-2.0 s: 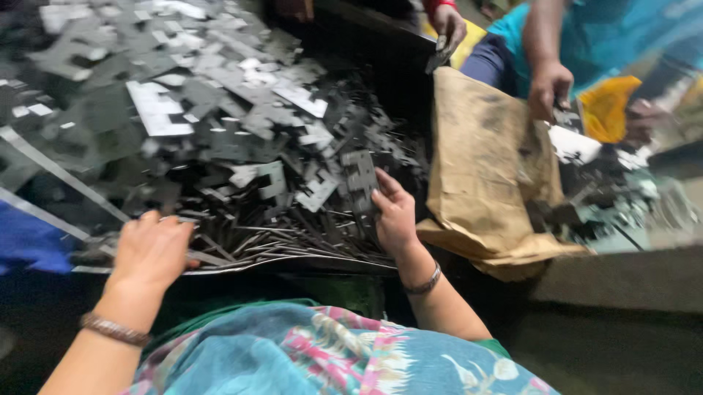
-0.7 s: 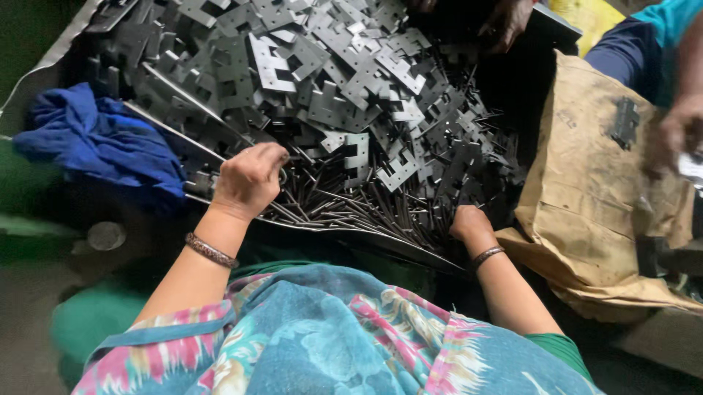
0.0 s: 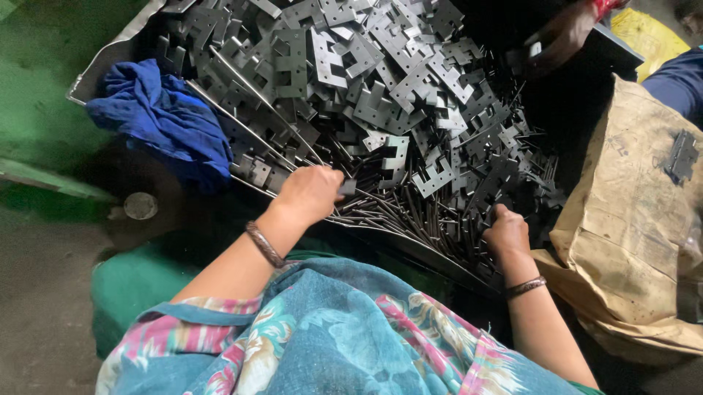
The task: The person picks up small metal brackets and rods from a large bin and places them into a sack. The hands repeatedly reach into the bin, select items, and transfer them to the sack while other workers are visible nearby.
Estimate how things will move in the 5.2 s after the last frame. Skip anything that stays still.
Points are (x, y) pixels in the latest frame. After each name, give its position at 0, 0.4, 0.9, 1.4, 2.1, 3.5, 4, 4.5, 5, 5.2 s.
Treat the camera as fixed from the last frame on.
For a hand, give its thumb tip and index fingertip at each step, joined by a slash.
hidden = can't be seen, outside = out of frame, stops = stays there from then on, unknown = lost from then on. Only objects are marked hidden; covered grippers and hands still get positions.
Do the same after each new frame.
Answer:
notched steel hinge leaf: (345, 189) (340, 179) (333, 166) (410, 171) (671, 242) (672, 265) (672, 265) (672, 265) hidden hidden
notched steel hinge leaf: (494, 184) (452, 215) (452, 192) (424, 176) (684, 245) (688, 268) (688, 268) (688, 268) hidden hidden
notched steel hinge leaf: (394, 160) (394, 160) (394, 160) (394, 160) (417, 163) (359, 201) (367, 197) (370, 199) (369, 203) (344, 195)
left hand: (339, 188)/(336, 183) (333, 199)/(330, 202) (341, 155)/(346, 147) (403, 185)/(404, 183) (409, 167)/(413, 146) (353, 205)/(353, 195) (363, 202)/(365, 188) (367, 205)/(367, 190) (361, 210)/(362, 194) (351, 201)/(351, 182)
right hand: (491, 227)/(494, 213) (465, 212)/(468, 201) (447, 193)/(451, 178) (410, 211)/(417, 171) (629, 258)/(655, 234) (489, 157)/(505, 130) (508, 250)/(517, 250) (489, 254)/(513, 246) (485, 211)/(532, 209) (461, 209)/(509, 198)

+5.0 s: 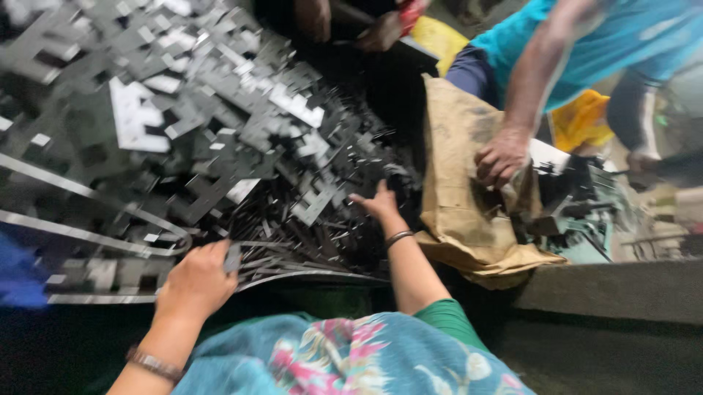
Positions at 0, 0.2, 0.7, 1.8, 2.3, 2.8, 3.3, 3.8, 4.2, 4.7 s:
notched steel hinge leaf: (232, 258) (204, 262) (204, 263) (221, 258) (223, 243) (220, 243) (204, 253) (226, 246) (221, 252) (153, 243)
notched steel hinge leaf: hidden hidden hidden hidden hidden (363, 169) (307, 160) (292, 217) (288, 215) (264, 223)
left hand: (229, 267)/(223, 251) (217, 261)/(206, 242) (216, 262)/(205, 246) (227, 256)/(219, 241) (224, 251)/(219, 233) (222, 248)/(215, 235) (205, 259)/(199, 247) (207, 253)/(213, 248) (206, 250)/(208, 248) (178, 238)/(173, 226)
right hand: (349, 200)/(382, 180) (329, 209)/(361, 180) (338, 208)/(360, 190) (369, 207)/(376, 198) (382, 214)/(382, 209) (375, 193)/(370, 181) (318, 163)/(315, 155) (309, 216)/(305, 209) (304, 219)/(301, 207) (280, 225)/(272, 205)

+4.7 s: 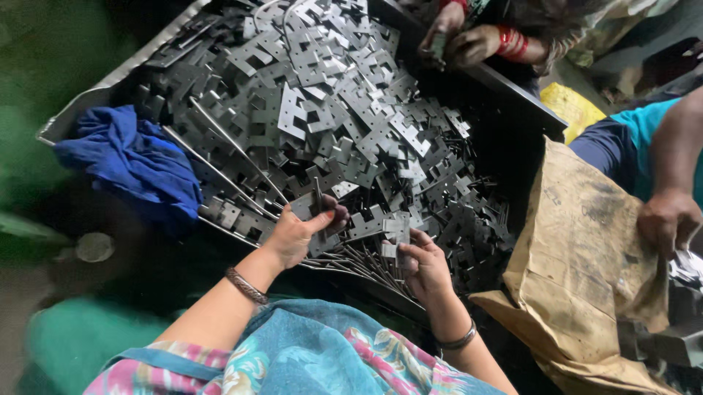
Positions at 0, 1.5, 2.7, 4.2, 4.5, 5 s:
notched steel hinge leaf: (312, 211) (574, 284) (574, 284) (574, 284) (574, 284) hidden
notched steel hinge leaf: (397, 236) (582, 287) (582, 287) (582, 287) (582, 287) hidden
notched steel hinge leaf: hidden hidden (294, 187) (319, 237) (376, 234) (604, 302)
notched steel hinge leaf: (366, 223) (389, 222) (360, 232) (333, 238) (387, 230) (612, 303)
left hand: (332, 215)/(333, 205) (272, 203)/(263, 185) (296, 186)/(297, 183) (321, 215)/(334, 220) (320, 239)/(297, 214) (277, 216)/(276, 217)
right hand: (403, 245)/(403, 225) (417, 243)/(415, 217) (378, 248)/(361, 220) (339, 266)/(332, 236) (400, 235)/(392, 216) (595, 272)/(614, 254)

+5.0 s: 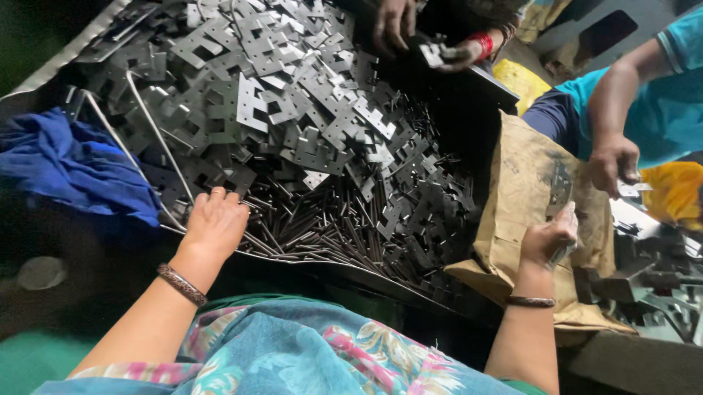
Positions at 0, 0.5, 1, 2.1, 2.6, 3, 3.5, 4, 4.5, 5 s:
notched steel hinge leaf: (560, 248) (536, 222) hidden hidden hidden hidden hidden hidden hidden hidden
notched steel hinge leaf: (567, 248) (545, 224) hidden hidden hidden hidden hidden hidden hidden hidden
notched steel hinge leaf: hidden (232, 184) (191, 185) (298, 236) (421, 190) (573, 211) (570, 218) (570, 218) hidden hidden
notched steel hinge leaf: hidden hidden (360, 163) (339, 202) (432, 188) (579, 214) (579, 222) (579, 222) hidden hidden
notched steel hinge leaf: hidden hidden hidden hidden hidden hidden (262, 167) (262, 167) (246, 180) (290, 193)
left hand: (234, 218)/(234, 219) (232, 194)/(223, 180) (207, 170)/(211, 165) (294, 216)/(313, 209) (271, 223)/(248, 203) (248, 195)/(243, 194) (252, 203)/(253, 199) (252, 206)/(249, 205) (239, 214)/(237, 205) (298, 208)/(297, 196)
right hand: (551, 220)/(566, 201) (418, 205)/(422, 186) (352, 180)/(368, 164) (344, 229)/(346, 193) (438, 203)/(442, 178) (565, 227)/(586, 201) (437, 248)/(441, 233) (471, 206)/(468, 196) (386, 209)/(381, 187) (388, 234)/(391, 223)

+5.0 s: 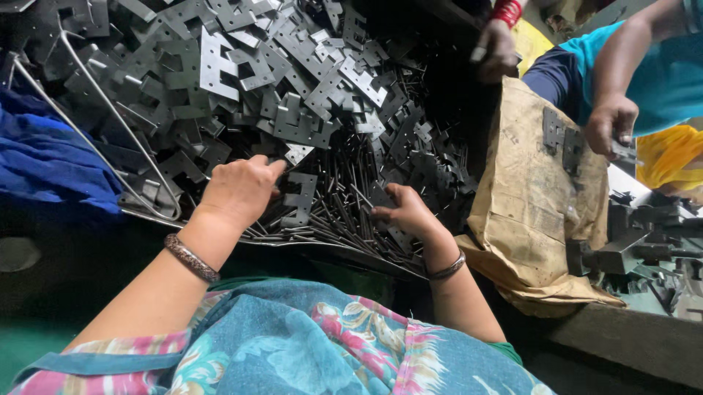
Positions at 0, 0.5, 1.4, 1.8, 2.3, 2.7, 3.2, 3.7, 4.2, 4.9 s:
notched steel hinge leaf: (269, 167) (206, 158) (473, 171) (590, 222) (555, 206) (555, 206) (555, 206) (555, 206) hidden hidden
notched steel hinge leaf: (384, 200) (382, 189) (487, 173) (597, 224) (563, 206) (563, 206) (563, 206) (563, 206) hidden hidden
notched steel hinge leaf: (299, 200) (299, 200) (299, 200) (361, 186) (335, 187) (284, 134) (321, 179) (322, 194) (419, 168) (555, 206)
notched steel hinge leaf: hidden hidden hidden hidden hidden (433, 166) (422, 188) (342, 182) (430, 169) (563, 207)
left hand: (278, 183)/(277, 170) (232, 174)/(216, 136) (318, 213)/(317, 195) (305, 209)/(308, 210) (290, 174)/(297, 170) (290, 153)/(299, 140) (321, 195)/(324, 186) (308, 169)/(328, 168) (306, 172)/(309, 144) (326, 192)/(329, 186)
right hand: (375, 212)/(378, 201) (381, 205)/(377, 175) (484, 189)/(493, 160) (568, 227)/(599, 206) (411, 197)/(428, 155) (418, 194)/(432, 170) (433, 186)/(438, 176) (356, 209)/(357, 179) (436, 185)/(440, 160) (477, 186)/(488, 167)

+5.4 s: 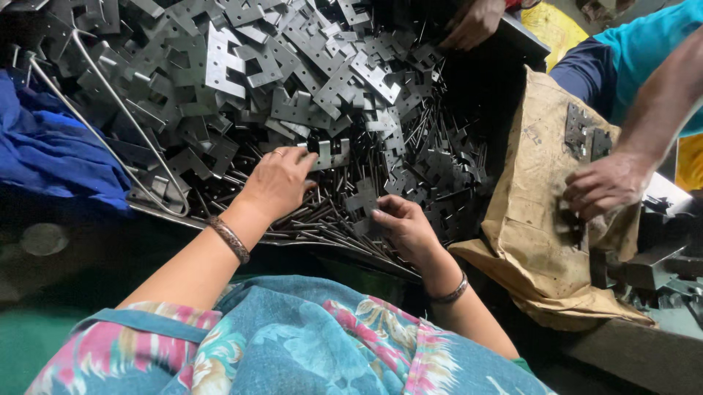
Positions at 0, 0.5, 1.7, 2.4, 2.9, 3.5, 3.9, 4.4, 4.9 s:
notched steel hinge leaf: (327, 155) (309, 157) (229, 185) (265, 210) (509, 179) (547, 215) (547, 215) hidden hidden
notched steel hinge leaf: hidden hidden hidden (279, 211) (521, 179) (556, 217) (556, 217) hidden hidden
notched steel hinge leaf: hidden hidden hidden hidden hidden (312, 170) (200, 181) (282, 207) hidden
left hand: (314, 182)/(314, 157) (316, 167)/(313, 163) (222, 175)/(243, 146) (254, 182)/(282, 188) (308, 165)/(310, 127) (287, 180)/(293, 166) (226, 201)/(230, 159) (272, 220)/(268, 214) (276, 229)/(271, 223)
right hand: (376, 213)/(371, 208) (431, 208)/(432, 209) (358, 188)/(373, 154) (285, 238)/(272, 203) (515, 208)/(530, 186) (438, 188)/(453, 167) (372, 202)/(388, 178) (398, 131)/(398, 125) (388, 180)/(398, 153)

